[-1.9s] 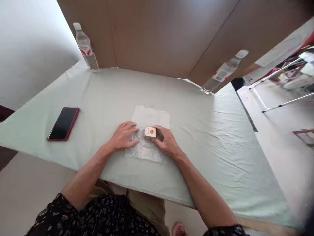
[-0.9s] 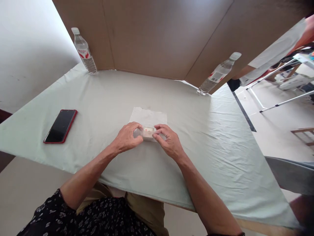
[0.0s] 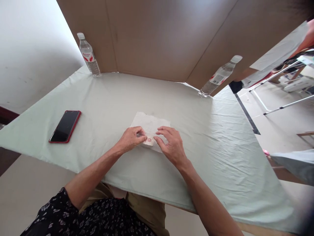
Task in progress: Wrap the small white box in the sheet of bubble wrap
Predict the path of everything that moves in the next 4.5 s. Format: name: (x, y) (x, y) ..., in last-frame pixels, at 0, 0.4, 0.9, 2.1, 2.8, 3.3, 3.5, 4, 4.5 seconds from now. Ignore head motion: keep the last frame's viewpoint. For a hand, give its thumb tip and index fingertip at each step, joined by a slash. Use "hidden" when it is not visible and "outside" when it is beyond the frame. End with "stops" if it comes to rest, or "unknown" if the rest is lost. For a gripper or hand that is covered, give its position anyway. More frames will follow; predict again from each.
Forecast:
small white box: (149, 140) (145, 140) hidden (149, 141) (156, 142) hidden hidden hidden hidden
sheet of bubble wrap: (150, 130) (151, 129) (149, 129) (156, 133) (155, 132) (151, 129) stops
left hand: (146, 137)/(145, 138) (140, 136)/(138, 131) (136, 135)/(132, 134) (147, 140)/(149, 138) (149, 143)/(152, 142) (150, 142)/(153, 136) (147, 142)/(150, 131) (149, 140)/(149, 141) (149, 140)/(153, 137)
right hand: (156, 136)/(155, 135) (149, 146)/(145, 140) (145, 143)/(144, 140) (168, 145)/(173, 138) (160, 137)/(166, 125) (153, 137)/(159, 125) (153, 143)/(151, 129) (159, 134)/(155, 126) (148, 127)/(150, 126)

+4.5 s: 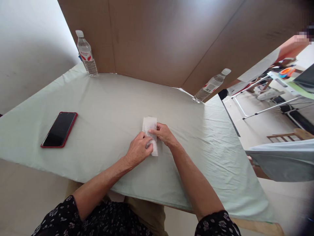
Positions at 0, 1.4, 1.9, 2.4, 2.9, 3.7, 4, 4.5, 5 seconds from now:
small white box: hidden (150, 141) (148, 144) (147, 137) (145, 135) (146, 133) (146, 133) (144, 133) (145, 136)
sheet of bubble wrap: (151, 134) (149, 138) (148, 141) (147, 136) (145, 135) (146, 133) (145, 133) (144, 133) (147, 135)
left hand: (149, 144)/(152, 141) (148, 142)/(151, 134) (148, 141)/(150, 137) (145, 130)/(146, 132) (143, 136)/(144, 129) (140, 138)/(140, 123) (142, 139)/(141, 123) (142, 138)/(142, 123) (141, 131)/(139, 118)
right hand: (148, 130)/(150, 129) (154, 136)/(151, 134) (151, 131)/(150, 131) (150, 131)/(148, 131) (148, 130)/(144, 131) (159, 136)/(157, 132) (152, 136)/(150, 132) (148, 130)/(146, 132) (155, 101)/(153, 104)

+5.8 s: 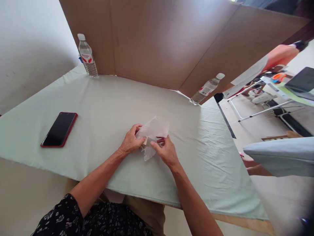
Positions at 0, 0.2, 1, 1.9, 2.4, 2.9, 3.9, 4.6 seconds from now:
small white box: (146, 141) (143, 139) (143, 139) (143, 139) (173, 134) (185, 141) stops
sheet of bubble wrap: (153, 136) (147, 138) (142, 141) (143, 130) (142, 134) stops
left hand: (145, 138)/(143, 127) (130, 129)/(127, 119) (127, 141)/(129, 147) (129, 128)/(131, 123) (129, 146)/(140, 130) (135, 139)/(139, 126) (135, 147)/(139, 132) (133, 148)/(138, 131)
right hand: (153, 142)/(158, 134) (160, 134)/(161, 129) (157, 149)/(149, 148) (158, 121)/(158, 116) (177, 137)/(178, 129) (154, 141)/(153, 130) (159, 156)/(155, 147) (178, 148)/(176, 142)

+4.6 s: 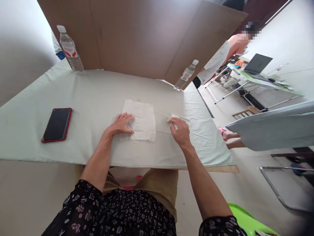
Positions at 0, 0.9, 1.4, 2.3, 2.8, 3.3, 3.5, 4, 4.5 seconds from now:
small white box: (173, 119) (142, 121) (141, 120) (140, 121) (140, 121) (140, 121) (140, 121) (142, 119) (144, 125)
sheet of bubble wrap: (138, 121) (138, 121) (138, 121) (138, 120) (138, 119) (139, 117) (139, 117) (141, 115) (141, 118)
left hand: (133, 132)/(135, 118) (131, 126)/(134, 118) (131, 126)/(134, 119) (128, 120)/(132, 115) (128, 120)/(132, 115) (136, 137)/(138, 129) (137, 130)/(137, 130) (139, 120)/(138, 122) (141, 123)/(140, 126)
right hand: (170, 125)/(168, 121) (141, 125)/(141, 117) (141, 125)/(140, 117) (146, 136)/(142, 135) (145, 132)/(142, 132) (146, 130)/(144, 132) (147, 129)/(145, 130) (145, 119)/(144, 120) (148, 122)/(148, 124)

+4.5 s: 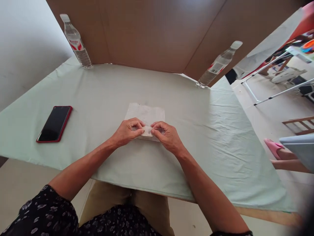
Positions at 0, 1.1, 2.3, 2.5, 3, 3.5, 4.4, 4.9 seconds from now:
sheet of bubble wrap: (146, 122) (145, 120) (147, 120) (148, 120) (152, 125) (152, 126) (149, 123) (145, 123)
left hand: (143, 130)/(141, 134) (139, 130)/(140, 129) (136, 129)/(134, 127) (137, 128)/(135, 126) (142, 132)/(143, 131) (144, 133)/(147, 131) (145, 135)/(148, 136) (143, 136)/(145, 128)
right hand: (153, 130)/(153, 131) (145, 136)/(143, 133) (143, 134)/(141, 133) (141, 137)/(141, 132) (165, 137)/(164, 131) (155, 133)/(165, 124) (153, 128)/(162, 118) (151, 136)/(150, 120)

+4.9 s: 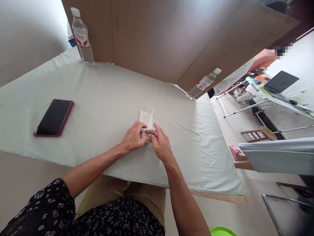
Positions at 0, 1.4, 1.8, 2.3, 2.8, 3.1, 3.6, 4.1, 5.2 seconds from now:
sheet of bubble wrap: (147, 125) (147, 126) (147, 126) (148, 123) (151, 132) (149, 141) (147, 132) (146, 128) (146, 133)
left hand: (144, 136)/(146, 129) (146, 135)/(149, 132) (147, 135)/(149, 132) (146, 135)/(149, 132) (145, 133)/(143, 127) (145, 136)/(146, 134) (142, 137)/(148, 128) (144, 134)/(142, 124) (145, 140)/(149, 128)
right hand: (152, 136)/(151, 123) (153, 129)/(148, 130) (148, 122)/(150, 121) (147, 121)/(148, 121) (151, 130)/(149, 129) (150, 144)/(147, 135) (150, 129)/(147, 131) (152, 130)/(152, 127) (148, 137)/(146, 131)

